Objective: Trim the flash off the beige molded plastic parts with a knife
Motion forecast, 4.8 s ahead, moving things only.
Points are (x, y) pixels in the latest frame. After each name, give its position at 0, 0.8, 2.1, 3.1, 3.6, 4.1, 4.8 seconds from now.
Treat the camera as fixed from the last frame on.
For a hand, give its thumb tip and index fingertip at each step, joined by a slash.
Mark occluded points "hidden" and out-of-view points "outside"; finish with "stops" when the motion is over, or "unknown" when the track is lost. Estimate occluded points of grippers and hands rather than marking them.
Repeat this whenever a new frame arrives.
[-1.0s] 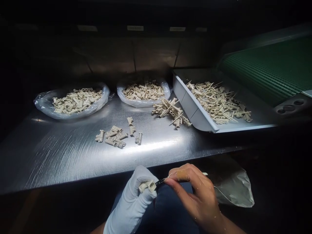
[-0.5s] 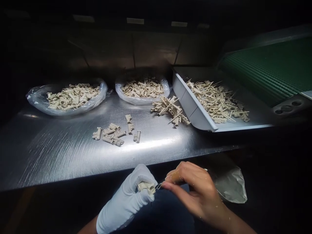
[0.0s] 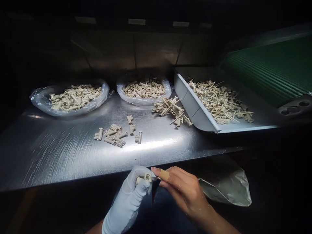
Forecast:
slim trimming knives with white and black handles: (171, 180) (172, 185) (168, 179) (176, 187) (184, 172) (202, 173) (177, 183)
beige molded plastic part: (144, 179) (147, 187) (147, 182) (152, 188) (153, 184) (152, 182) (149, 180)
left hand: (148, 174)/(151, 186) (151, 182)/(155, 191) (150, 178)/(154, 186) (154, 176)/(156, 170) (151, 175)/(152, 182) unknown
right hand: (163, 182)/(152, 171) (159, 184)/(162, 183) (160, 180)/(163, 179) (161, 185)/(154, 176) (177, 175)/(164, 173) (187, 174)/(171, 168) (162, 182)/(157, 161)

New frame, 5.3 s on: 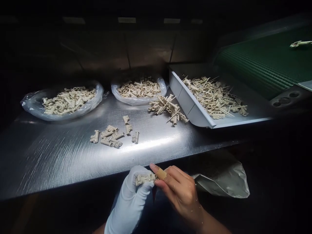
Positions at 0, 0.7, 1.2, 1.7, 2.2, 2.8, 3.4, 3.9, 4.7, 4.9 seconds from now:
slim trimming knives with white and black handles: (172, 179) (172, 179) (170, 176) (170, 178) (174, 176) (172, 180) (181, 168) (167, 147) (183, 108) (180, 135)
beige molded plastic part: (146, 179) (146, 181) (148, 179) (147, 179) (148, 181) (152, 186) (146, 175) (146, 155) hidden hidden
beige plastic runner with a long stem: hidden hidden hidden hidden hidden hidden hidden hidden (172, 103) (159, 127)
left hand: (150, 176)/(152, 184) (150, 178)/(152, 189) (151, 177)/(152, 178) (147, 177)/(157, 181) (147, 178)/(151, 191) (151, 180)/(150, 196) (153, 175)/(149, 179) (158, 176)/(151, 177) (130, 158)/(132, 170) (142, 143)/(145, 145)
right hand: (158, 180)/(151, 163) (156, 182)/(148, 163) (161, 174)/(157, 177) (161, 178)/(153, 173) (162, 176)/(160, 179) (160, 181)/(161, 187) (168, 169)/(160, 163) (146, 153)/(145, 146) (172, 101)/(174, 102) (164, 125)/(164, 133)

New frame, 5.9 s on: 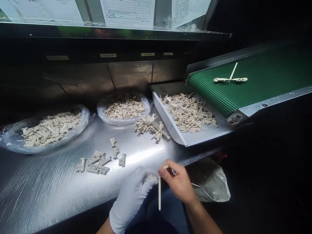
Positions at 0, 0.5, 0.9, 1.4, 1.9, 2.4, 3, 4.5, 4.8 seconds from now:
slim trimming knives with white and black handles: (172, 171) (186, 175) (183, 188) (157, 184) (156, 181) (155, 171) (157, 176) (158, 178) (158, 179)
beige molded plastic part: (150, 178) (158, 197) (154, 182) (141, 182) (140, 179) (139, 175) (141, 178) hidden (138, 191)
beige molded plastic part: (150, 190) (148, 194) (147, 197) hidden hidden hidden hidden hidden hidden
beige plastic runner with a long stem: (159, 190) (198, 180) hidden hidden hidden hidden hidden hidden hidden
left hand: (153, 175)/(150, 176) (160, 180)/(163, 197) (151, 173)/(154, 185) (148, 172)/(147, 186) (142, 172)/(143, 191) (136, 170)/(142, 185) (142, 176)/(143, 192) unknown
right hand: (160, 166)/(164, 176) (185, 172)/(178, 186) (180, 179)/(174, 176) (141, 192)/(138, 165) (141, 190)/(136, 167) (152, 176)/(147, 158) (146, 177)/(141, 162) (146, 182)/(139, 165) (145, 184)/(139, 167)

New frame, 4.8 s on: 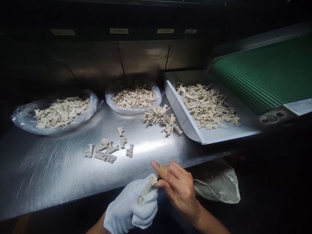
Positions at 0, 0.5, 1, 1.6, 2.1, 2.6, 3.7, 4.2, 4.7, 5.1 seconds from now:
slim trimming knives with white and black handles: (173, 179) (167, 173) (168, 178) (170, 178) (171, 179) (171, 179) (185, 167) (187, 168) (166, 176) (168, 174)
beige molded plastic part: (149, 187) (148, 176) (145, 179) (147, 181) (147, 182) (150, 182) (144, 177) (145, 181) (146, 184) (144, 174)
left hand: (161, 188)/(149, 197) (149, 167)/(153, 193) (148, 176)/(150, 185) (148, 179)/(150, 191) (148, 179)/(152, 190) (150, 183)/(153, 191) (148, 173)/(147, 185) (149, 178)/(145, 190) (146, 172)/(150, 200) (151, 172)/(149, 174)
right hand: (157, 182)/(151, 162) (163, 172)/(154, 164) (162, 180)/(156, 170) (160, 177)/(164, 178) (160, 181)/(165, 180) (160, 179)/(163, 179) (174, 172)/(164, 170) (170, 178)/(162, 177) (151, 179)/(146, 176) (159, 173)/(150, 160)

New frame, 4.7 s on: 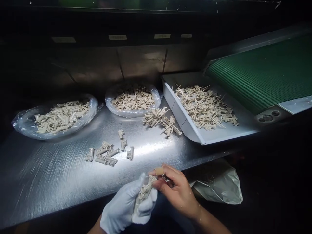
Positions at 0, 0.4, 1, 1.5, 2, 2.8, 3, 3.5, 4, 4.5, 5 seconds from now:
slim trimming knives with white and black handles: (167, 178) (169, 176) (171, 178) (172, 177) (172, 177) (184, 172) (191, 171) (191, 174) (173, 173) (173, 175) (167, 167)
beige molded plastic part: (147, 187) (144, 176) (144, 178) (145, 179) (147, 178) (143, 178) (144, 179) (143, 183) (144, 181) (143, 183) (144, 177)
left hand: (147, 175)/(151, 202) (152, 175)/(149, 176) (149, 176)/(152, 181) (150, 178)/(153, 183) (153, 177)/(153, 188) (144, 178)/(150, 182) (144, 178)/(147, 187) (138, 181)/(144, 180) (142, 180)/(147, 171) (143, 178)/(151, 178) (143, 174)/(152, 174)
right hand: (151, 181)/(147, 178) (160, 174)/(150, 162) (157, 178)/(150, 164) (156, 179)/(150, 163) (156, 181)/(149, 166) (158, 177)/(152, 163) (159, 173)/(157, 174) (157, 175)/(164, 189) (158, 173)/(160, 178) (158, 177)/(160, 183) (148, 178)/(157, 167)

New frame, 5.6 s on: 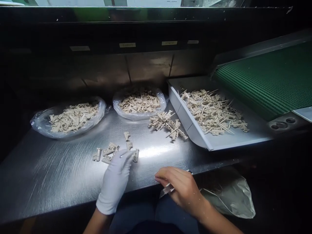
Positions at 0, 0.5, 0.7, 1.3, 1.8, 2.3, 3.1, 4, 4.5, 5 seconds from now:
slim trimming knives with white and black handles: (173, 185) (166, 190) (177, 187) (172, 181) (172, 180) (174, 181) (173, 179) (176, 179) (181, 178) (176, 179)
beige molded plastic part: (124, 154) (111, 142) stops
beige molded plastic part: hidden (151, 189) (152, 177) (154, 179) (153, 177) (157, 184) (155, 184) stops
left hand: (135, 160)/(139, 155) (153, 172)/(156, 159) (162, 181)/(160, 179) (159, 168)/(161, 190) (153, 169)/(155, 185) (158, 176)/(157, 200) (157, 172)/(155, 195) (156, 179)/(156, 196) (155, 182)/(158, 187) (155, 182)/(156, 192)
right hand: (162, 176)/(155, 180) (148, 188)/(149, 187) (159, 182)/(161, 180) (155, 188)/(151, 163) (155, 186)/(150, 163) (162, 182)/(154, 164) (160, 179)/(151, 168) (163, 179)/(158, 162) stops

